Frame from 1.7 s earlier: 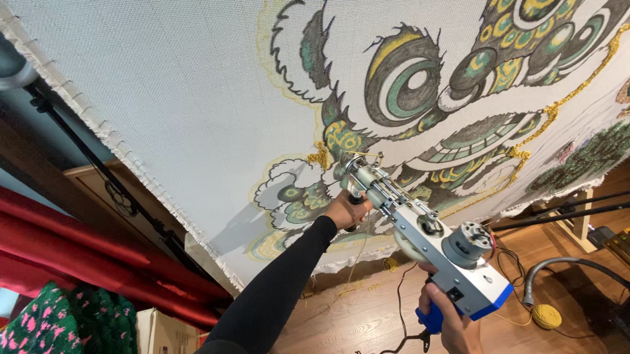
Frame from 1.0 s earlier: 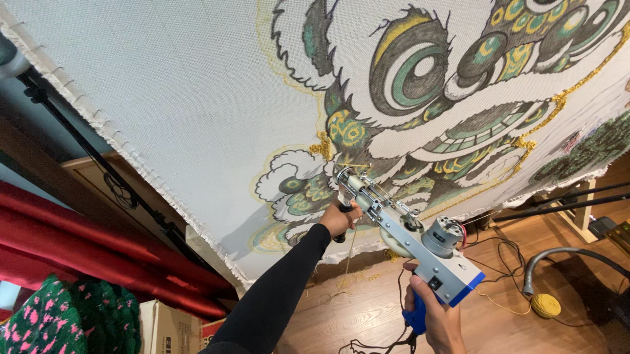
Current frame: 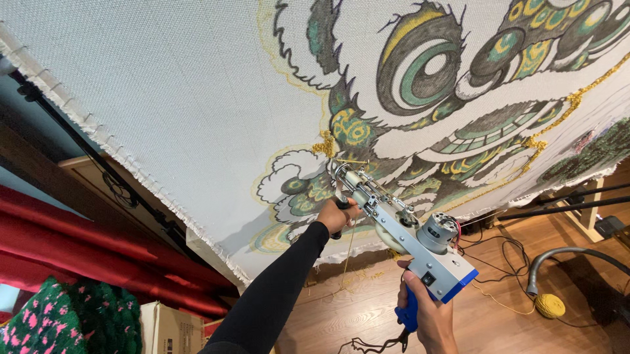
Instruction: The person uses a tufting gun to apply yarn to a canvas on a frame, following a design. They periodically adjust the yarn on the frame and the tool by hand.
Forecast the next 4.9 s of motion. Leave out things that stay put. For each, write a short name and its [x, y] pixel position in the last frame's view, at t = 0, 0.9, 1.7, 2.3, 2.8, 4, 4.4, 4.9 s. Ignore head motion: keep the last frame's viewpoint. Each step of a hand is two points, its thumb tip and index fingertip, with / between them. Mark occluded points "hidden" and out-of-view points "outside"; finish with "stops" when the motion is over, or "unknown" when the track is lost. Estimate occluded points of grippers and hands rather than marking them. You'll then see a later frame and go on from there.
silver and blue tufting gun: [409, 239] [378, 217] [379, 214] [388, 212] [386, 208] [450, 243] [430, 246] [420, 243]
left hand: [359, 209]/[357, 210] [339, 184]/[331, 191] [341, 177]/[332, 183] [339, 174]/[332, 173] [344, 172]/[336, 178] [385, 200]/[377, 202] [371, 213]/[369, 212] [369, 216]/[363, 213]
right hand: [405, 273]/[401, 264] [371, 255]/[375, 255] [373, 250]/[375, 252] [379, 248]/[381, 249] [380, 253]/[381, 249] [459, 288]/[438, 271] [437, 285]/[421, 275] [427, 278]/[414, 272]

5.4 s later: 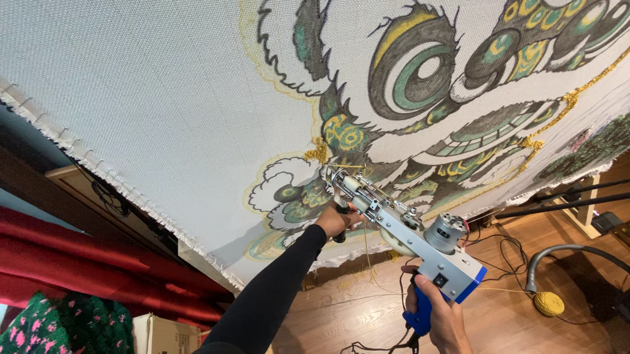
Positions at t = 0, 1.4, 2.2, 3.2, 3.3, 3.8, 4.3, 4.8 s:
silver and blue tufting gun: [411, 241] [373, 225] [377, 221] [462, 235] [479, 237] [479, 237] [318, 243] [304, 260]
yellow yarn strand: [366, 251] [366, 251] [366, 251] [366, 251] [366, 251] [399, 275] [543, 274] [409, 125]
left hand: [361, 216]/[353, 215] [336, 187]/[330, 194] [337, 181]/[332, 190] [383, 198]/[383, 199] [393, 197]/[392, 203] [373, 201]/[375, 201] [271, 230]/[270, 224] [255, 245]/[252, 232]
right hand: [417, 277]/[407, 272] [371, 262]/[376, 257] [373, 258]/[379, 259] [481, 290]/[462, 264] [521, 302]/[478, 266] [400, 279]/[403, 277] outside [592, 63]/[543, 78]

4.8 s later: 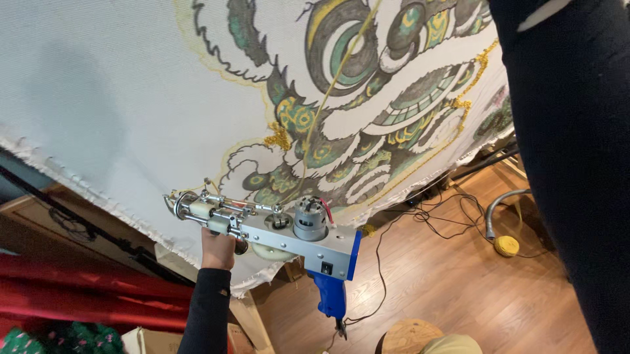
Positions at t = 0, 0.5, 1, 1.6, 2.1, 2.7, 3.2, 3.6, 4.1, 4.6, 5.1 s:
silver and blue tufting gun: [282, 239] [285, 248] [352, 251] [369, 245] [320, 217] [334, 217] [314, 214] [325, 222] [306, 222] [283, 231] [369, 203]
yellow yarn strand: [337, 77] [398, 160] [410, 180] [451, 183] [383, 194] [450, 202] [600, 84] [403, 183] [409, 210] [328, 244] [328, 244]
left hand: [233, 233]/[228, 221] [240, 226]/[238, 210] [368, 187]/[376, 183] [433, 186]/[438, 192] [368, 152]/[375, 153] [377, 167]/[383, 173] [361, 166]/[368, 175] [368, 168]/[376, 176] [345, 162]/[351, 167] [327, 167]/[332, 174] [327, 170]/[322, 159]
right hand: [458, 16]/[432, 33] [380, 126]/[384, 144] [411, 174]/[419, 182] [460, 189]/[454, 177] [476, 284]/[478, 286] outside [568, 83]/[546, 96] [406, 197]/[405, 170] [433, 235]/[445, 240] [516, 200]/[532, 175] [458, 279]/[417, 217]

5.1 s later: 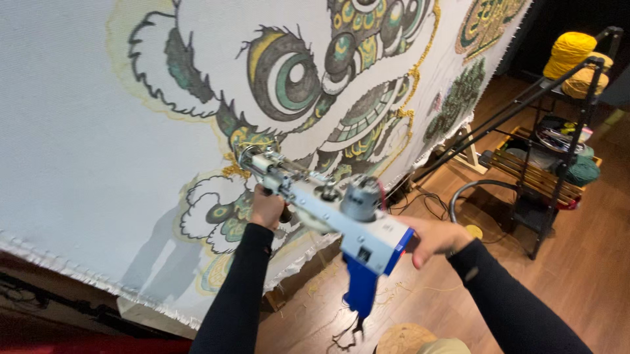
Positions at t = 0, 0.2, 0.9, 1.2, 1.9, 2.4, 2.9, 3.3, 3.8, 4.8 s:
silver and blue tufting gun: [330, 214] [340, 195] [358, 190] [355, 192] [335, 214] [332, 214] [355, 214] [361, 212] [340, 217] [330, 215]
left hand: [284, 192]/[278, 182] [283, 188]/[278, 190] [295, 185]/[294, 187] [297, 189]/[295, 196] [288, 213]/[289, 218] [284, 211]/[285, 215] [270, 205]/[264, 214] [240, 175]/[237, 191] [241, 176]/[236, 192] [239, 176]/[233, 195]
right hand: [411, 264]/[369, 217] [376, 246]/[354, 222] [369, 219]/[367, 223] [365, 222]/[364, 225] [341, 236]/[347, 240] [337, 234]/[341, 237] [364, 237]/[364, 238] [366, 236]/[368, 239] [349, 241]/[352, 245] [338, 238]/[339, 240]

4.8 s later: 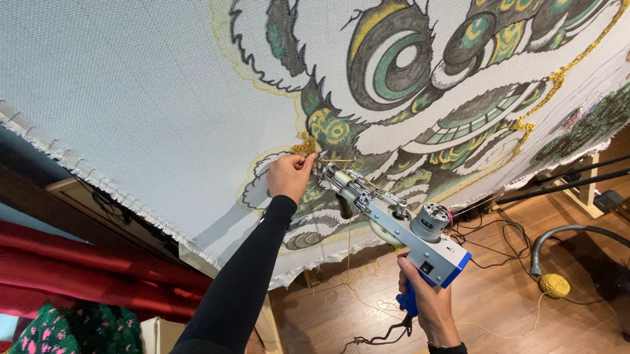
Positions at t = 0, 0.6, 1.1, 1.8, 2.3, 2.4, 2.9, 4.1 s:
silver and blue tufting gun: [401, 230] [391, 226] [360, 220] [353, 214] [354, 213] [354, 212] [354, 209] [354, 201]
left hand: [314, 155]/[302, 173] [311, 164]/[307, 173] [327, 201]/[324, 197] [291, 185]/[282, 184] [288, 183]/[281, 181] [288, 182]/[281, 181] [288, 180]/[280, 177] [293, 175]/[280, 178]
right hand: [402, 261]/[402, 262] [389, 258]/[393, 261] [356, 254]/[367, 246] [351, 258]/[358, 252] [353, 256]/[358, 252] [352, 255]/[358, 250] [351, 252]/[357, 250] [354, 250]/[358, 248]

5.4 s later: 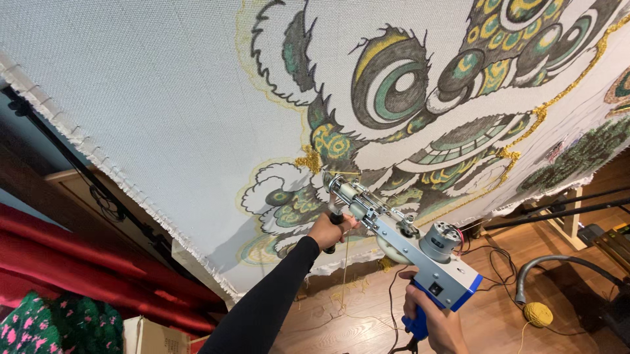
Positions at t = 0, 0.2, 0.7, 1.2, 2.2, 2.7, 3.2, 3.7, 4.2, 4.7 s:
silver and blue tufting gun: [409, 251] [406, 250] [401, 245] [367, 222] [361, 217] [363, 215] [407, 232] [426, 246] [409, 244] [402, 238]
left hand: [355, 220]/[356, 224] [352, 224]/[351, 229] [350, 222]/[348, 224] [330, 199]/[323, 206] [319, 186]/[305, 199] [319, 181]/[308, 194] [352, 204]/[349, 206] [363, 212]/[362, 216] [353, 217]/[353, 224] [352, 214]/[350, 213]
right hand: [410, 289]/[404, 278] [405, 287]/[399, 276] [399, 281]/[394, 271] [369, 262]/[371, 254] [361, 257]/[365, 253] [362, 256]/[369, 248] [408, 275]/[404, 254] [424, 287]/[415, 267] [409, 282]/[400, 268] [400, 274]/[394, 261]

